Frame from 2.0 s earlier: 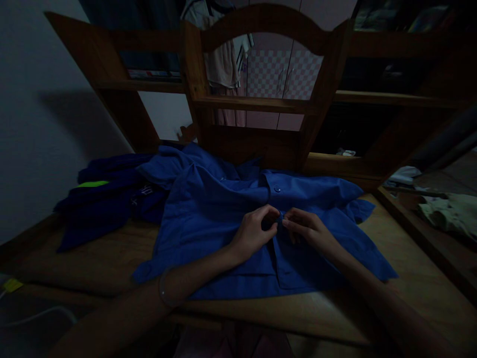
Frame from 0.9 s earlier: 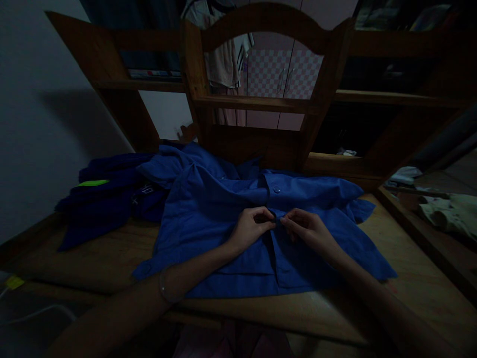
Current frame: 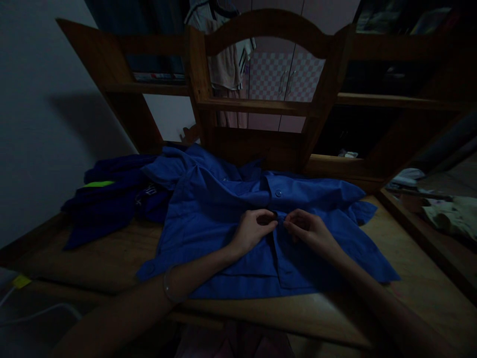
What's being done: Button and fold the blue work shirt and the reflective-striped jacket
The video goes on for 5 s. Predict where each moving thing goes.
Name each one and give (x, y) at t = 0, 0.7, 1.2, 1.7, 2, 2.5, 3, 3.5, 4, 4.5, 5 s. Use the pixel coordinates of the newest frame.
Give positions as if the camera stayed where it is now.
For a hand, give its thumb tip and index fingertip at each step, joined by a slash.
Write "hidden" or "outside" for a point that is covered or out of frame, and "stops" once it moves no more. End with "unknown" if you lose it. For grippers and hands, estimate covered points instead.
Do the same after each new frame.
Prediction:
left hand: (278, 224)/(278, 218) (282, 224)/(276, 217) (273, 210)/(268, 205) (272, 208)/(271, 216) (271, 211)/(273, 230) (278, 252)/(275, 248) (281, 223)/(277, 220) (280, 216)/(282, 217) (292, 256)/(288, 247) (284, 245)/(283, 241) (280, 230)/(281, 228)
right hand: (287, 223)/(286, 224) (288, 222)/(288, 221) (286, 226)/(286, 223) (288, 256)/(278, 261) (291, 260)/(279, 265) (303, 232)/(296, 243) (283, 244)/(279, 233) (293, 230)/(288, 226) (301, 218)/(302, 217) (294, 229)/(290, 226) (290, 231)/(284, 226)

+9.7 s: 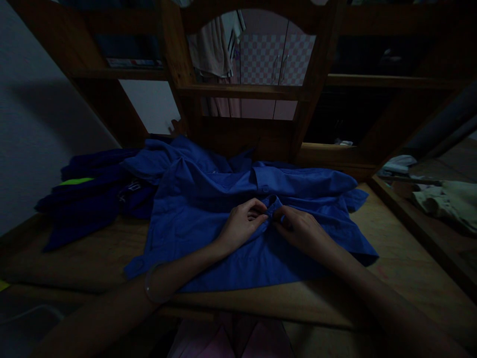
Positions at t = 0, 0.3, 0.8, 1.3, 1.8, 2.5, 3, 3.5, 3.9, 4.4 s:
left hand: (268, 216)/(267, 211) (270, 217)/(270, 211) (270, 220)/(271, 211) (268, 219)/(272, 213) (272, 221)/(274, 215) (276, 225)/(277, 220) (274, 224)/(277, 221) (275, 218)/(275, 223) stops

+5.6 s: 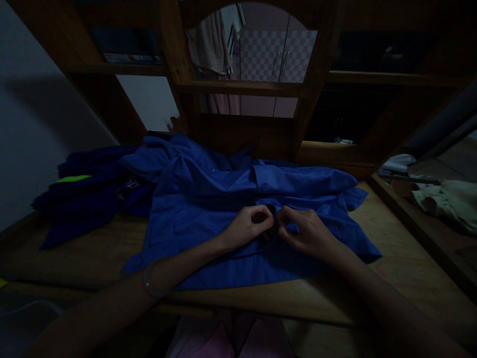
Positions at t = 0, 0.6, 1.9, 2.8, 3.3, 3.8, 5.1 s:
blue work shirt: (253, 215) (248, 215) hidden hidden (260, 328) (266, 259) (259, 249)

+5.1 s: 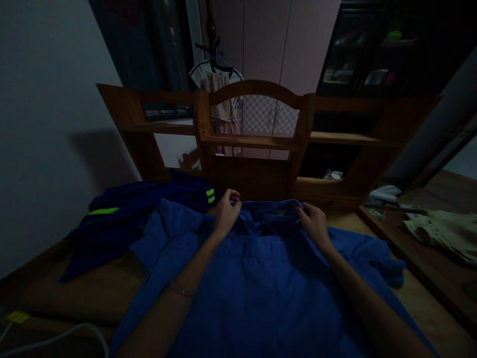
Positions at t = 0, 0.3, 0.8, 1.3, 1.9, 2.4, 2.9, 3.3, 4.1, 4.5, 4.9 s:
blue work shirt: (267, 278) (268, 283) (268, 285) stops
left hand: (239, 203)/(241, 196) (248, 213)/(245, 211) (239, 211)/(239, 209) (248, 225)/(248, 211) (250, 221)/(245, 212) (243, 211)/(242, 211) (246, 208)/(245, 209) (244, 207)/(245, 207) (240, 204)/(241, 210) (243, 205)/(244, 207) (253, 225)/(244, 212)
right hand: (297, 207)/(295, 212) (290, 216)/(290, 208) (282, 217)/(285, 208) (291, 210)/(287, 212) (290, 214)/(287, 218) (293, 209)/(293, 207) (296, 209)/(288, 205) (290, 210)/(287, 206) (293, 212)/(291, 218) (291, 211)/(288, 206) (279, 221)/(283, 209)

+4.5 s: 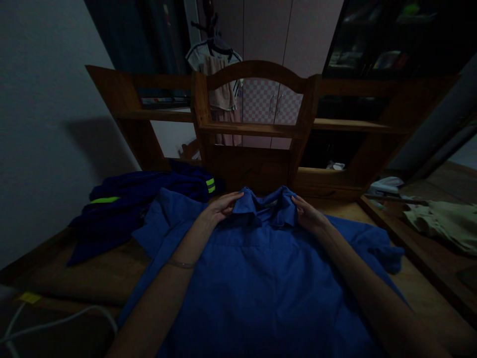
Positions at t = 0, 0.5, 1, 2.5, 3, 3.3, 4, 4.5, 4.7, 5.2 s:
left hand: (244, 194)/(244, 196) (253, 214)/(245, 202) (260, 204)/(256, 193) (245, 191)/(245, 185) (255, 204)/(265, 198) (252, 207)/(263, 202) (251, 212)/(260, 207) (249, 209)/(254, 208) (255, 218)/(260, 205) (251, 210)/(255, 209)
right hand: (292, 200)/(289, 196) (280, 211)/(283, 198) (276, 199)/(280, 193) (284, 192)/(280, 184) (280, 215)/(271, 209) (271, 204)/(269, 203) (271, 202)/(269, 202) (265, 209)/(266, 208) (267, 205)/(266, 204) (277, 199)/(274, 198)

